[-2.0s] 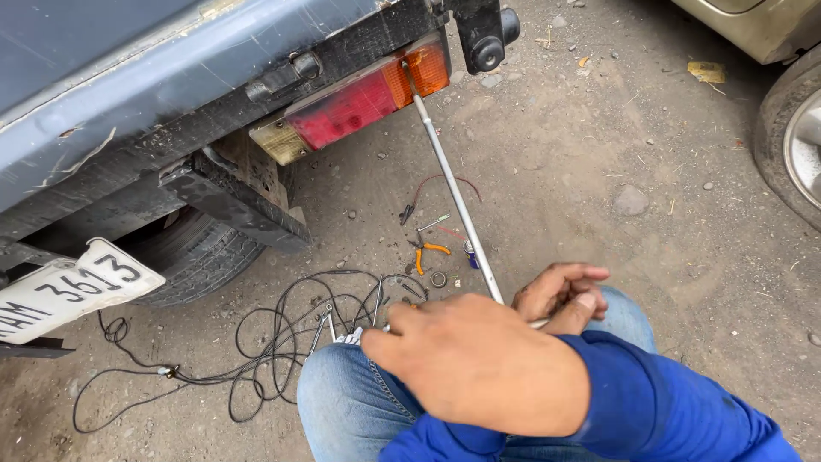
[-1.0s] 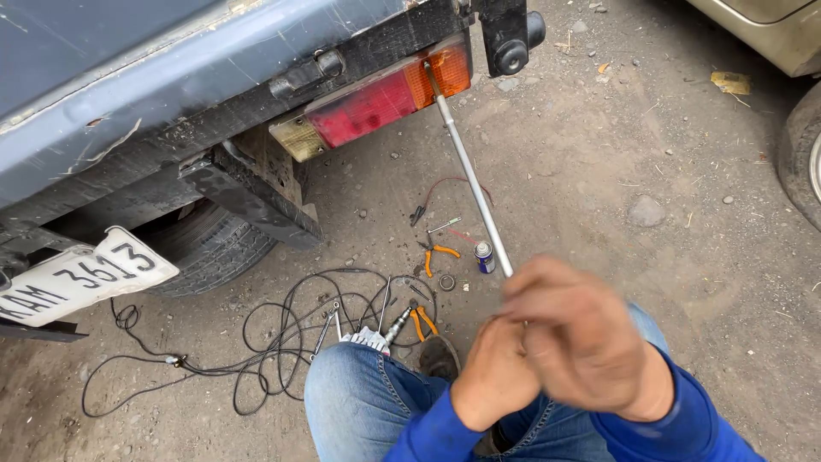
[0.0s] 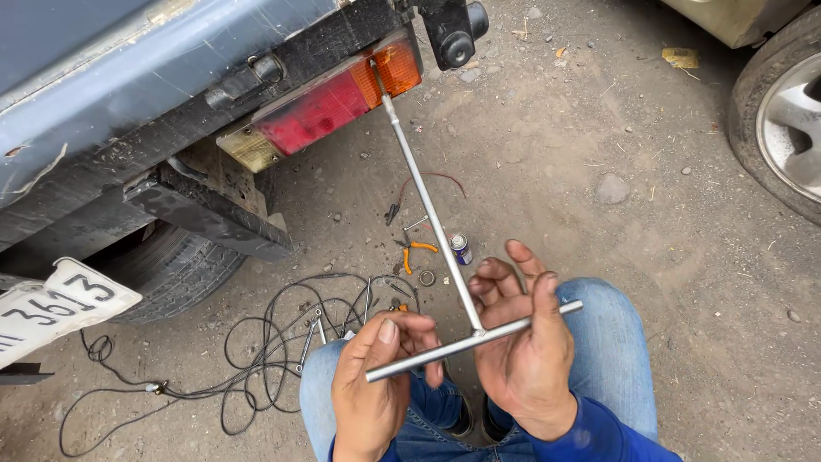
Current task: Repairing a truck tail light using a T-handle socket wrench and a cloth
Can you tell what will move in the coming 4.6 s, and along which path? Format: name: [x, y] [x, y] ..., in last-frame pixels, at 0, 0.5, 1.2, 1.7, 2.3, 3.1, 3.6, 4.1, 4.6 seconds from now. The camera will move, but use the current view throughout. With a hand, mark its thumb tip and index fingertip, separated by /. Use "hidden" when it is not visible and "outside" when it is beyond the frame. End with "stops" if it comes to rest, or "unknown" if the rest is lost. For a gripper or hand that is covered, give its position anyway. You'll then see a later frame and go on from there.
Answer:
silver T-handle socket wrench: [440, 235] [447, 215] [439, 210] [449, 225] [444, 225] [436, 231] [444, 225] [435, 222] [432, 231]
left hand: [388, 324]/[421, 309] [416, 218]/[441, 214] [440, 183]/[455, 197] [428, 185]/[450, 197] [426, 183]/[447, 191] [417, 178]/[443, 186] [426, 180]/[446, 188] [416, 175]/[439, 180] [409, 170]/[434, 177]
right hand: [546, 281]/[510, 252] [488, 307]/[454, 244] [534, 355]/[485, 310] [490, 334]/[455, 308] [493, 333]/[495, 280] [487, 333]/[488, 280] [537, 370]/[506, 352] [468, 345]/[421, 326] [472, 338]/[469, 302]

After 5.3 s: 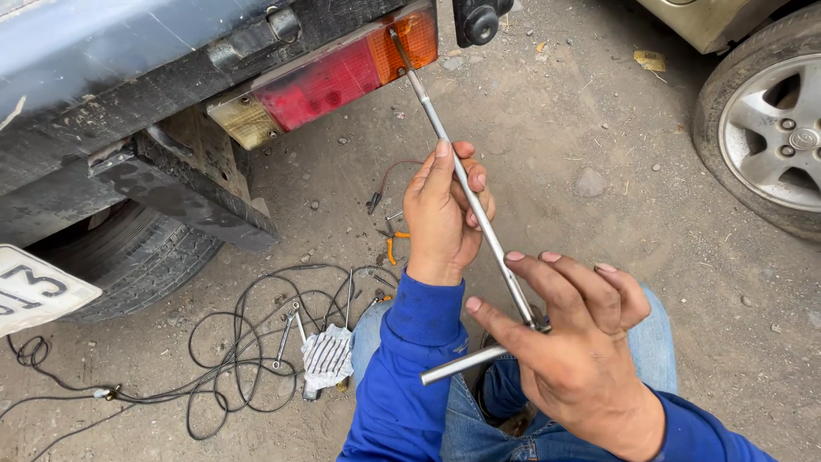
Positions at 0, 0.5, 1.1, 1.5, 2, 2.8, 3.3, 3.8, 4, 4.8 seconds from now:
silver T-handle socket wrench: [482, 218] [484, 214] [495, 212] [487, 218] [495, 209] [481, 213] [489, 198] [472, 185] [480, 194] [479, 198]
left hand: [441, 144]/[471, 152] [448, 142]/[478, 144] [483, 166]/[497, 179] [470, 163]/[485, 176] [470, 164]/[487, 171] [453, 156]/[479, 158] [462, 151]/[486, 162] [395, 39]/[412, 34] [406, 58]/[417, 49] [408, 80]/[417, 74]
right hand: [523, 325]/[477, 312] [519, 334]/[522, 282] [545, 349]/[560, 291] [518, 334]/[533, 288] [545, 341]/[563, 286] [567, 381]/[573, 388] [545, 301]/[526, 247] [523, 303]/[513, 259] [531, 302]/[527, 259] [529, 282]/[520, 244]

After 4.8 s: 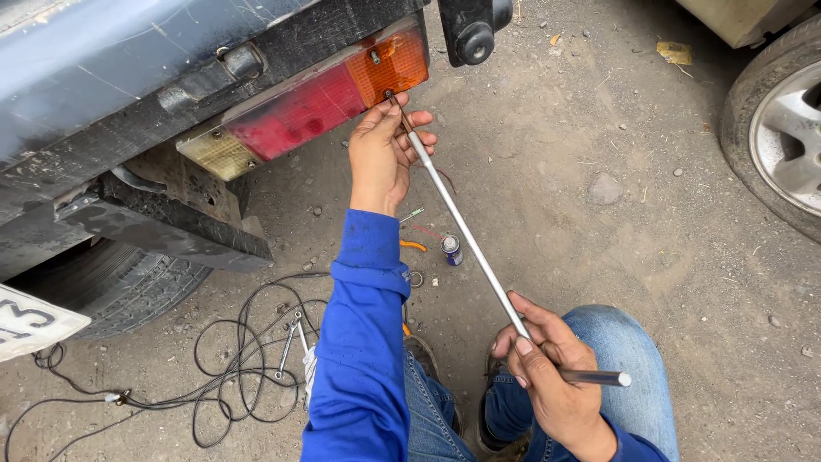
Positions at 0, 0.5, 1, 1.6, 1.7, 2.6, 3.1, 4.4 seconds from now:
silver T-handle socket wrench: [471, 240] [473, 234] [479, 243] [475, 266] [477, 265] [471, 252] [477, 259] [481, 247]
left hand: [395, 107]/[406, 99] [402, 112]/[422, 119] [508, 358]/[468, 319] [512, 432]/[507, 415] [502, 437]/[497, 421] [491, 256]/[507, 273] [489, 252]/[500, 260] [479, 248]/[498, 255]
right hand: [522, 342]/[514, 296] [513, 349]/[504, 284] [531, 368]/[518, 270] [589, 403]/[521, 349] [572, 356]/[513, 320] [520, 380]/[507, 284] [540, 377]/[509, 288] [552, 393]/[526, 384]

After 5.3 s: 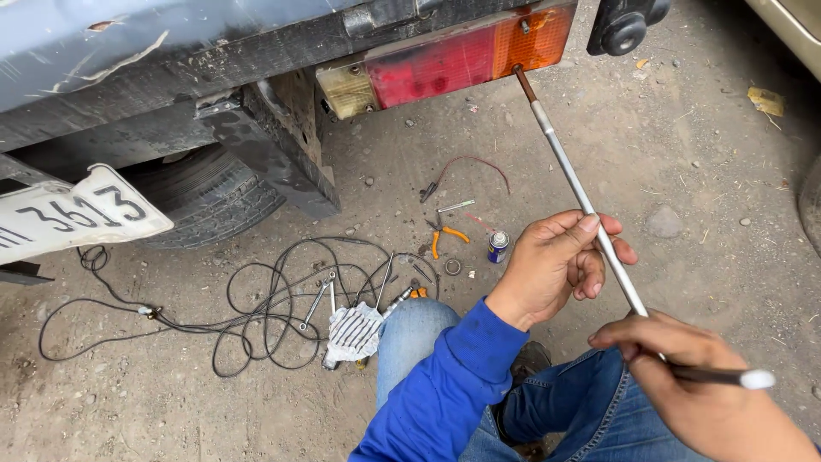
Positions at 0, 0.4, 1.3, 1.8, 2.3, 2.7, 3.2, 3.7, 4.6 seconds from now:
left hand: [595, 216]/[618, 229] [588, 206]/[605, 222] [583, 202]/[606, 215] [586, 200]/[606, 213] [581, 200]/[606, 211] [581, 195]/[601, 209] [575, 196]/[599, 208] [572, 191]/[591, 205] [569, 191]/[590, 205]
right hand: [630, 363]/[609, 349] [672, 423]/[687, 367] [647, 360]/[630, 267] [699, 359]/[613, 296] [633, 364]/[622, 262] outside/[686, 418] [631, 355]/[609, 314] [683, 438]/[710, 392] [625, 382]/[589, 322]

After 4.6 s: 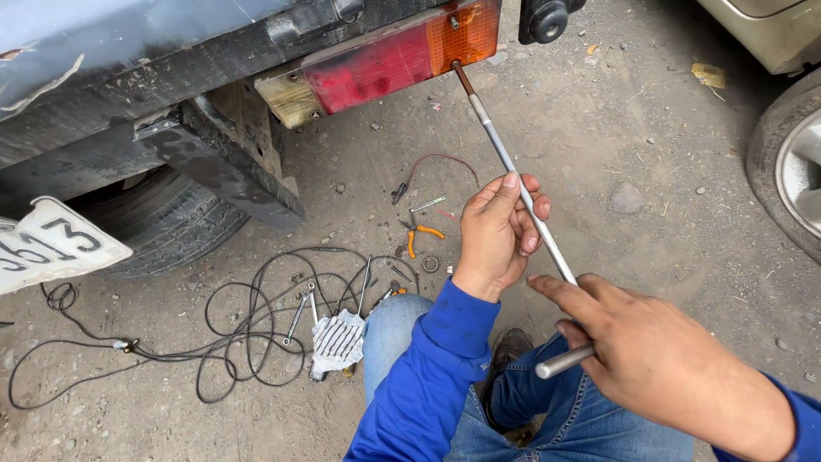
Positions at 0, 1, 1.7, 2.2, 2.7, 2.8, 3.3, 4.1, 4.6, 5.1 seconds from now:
right hand: [581, 351]/[543, 298] [591, 345]/[561, 318] [591, 318]/[593, 300] [577, 361]/[569, 289] [613, 320]/[617, 273] [602, 321]/[604, 313] [581, 356]/[572, 300] [592, 360]/[584, 350] [664, 408]/[609, 344] [566, 332]/[564, 333]

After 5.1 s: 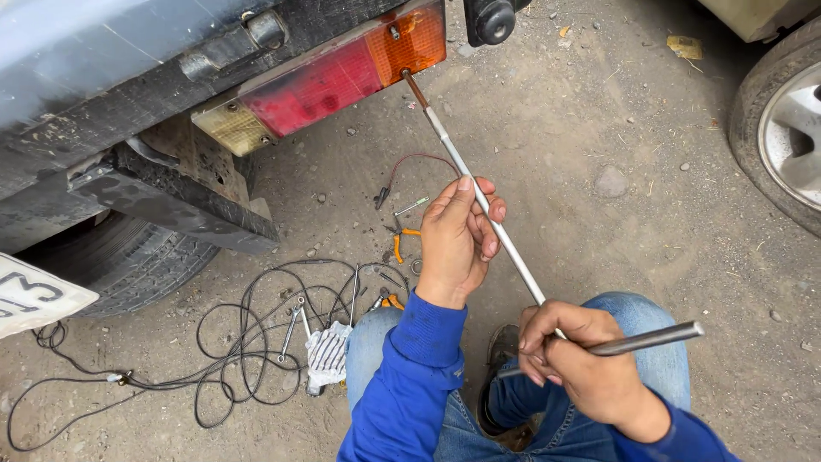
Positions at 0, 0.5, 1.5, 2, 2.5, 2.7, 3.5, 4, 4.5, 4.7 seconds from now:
silver T-handle socket wrench: [494, 222] [504, 221] [495, 227] [511, 226] [492, 225] [487, 223] [492, 217] [498, 224] [502, 223] [494, 223]
left hand: [466, 177]/[492, 189] [473, 174]/[494, 186] [463, 172]/[488, 184] [590, 356]/[565, 259] [627, 343]/[610, 327] [578, 372]/[585, 355] [549, 301]/[521, 289] [632, 331]/[593, 317] [637, 324]/[594, 309] [616, 358]/[622, 343]
right hand: [536, 348]/[532, 352] [596, 403]/[604, 346] [530, 345]/[522, 278] [560, 332]/[536, 269] [567, 325]/[536, 259] [574, 312]/[549, 261] [607, 371]/[587, 333] [581, 386]/[567, 351] [536, 372]/[523, 330] [523, 365]/[512, 322]

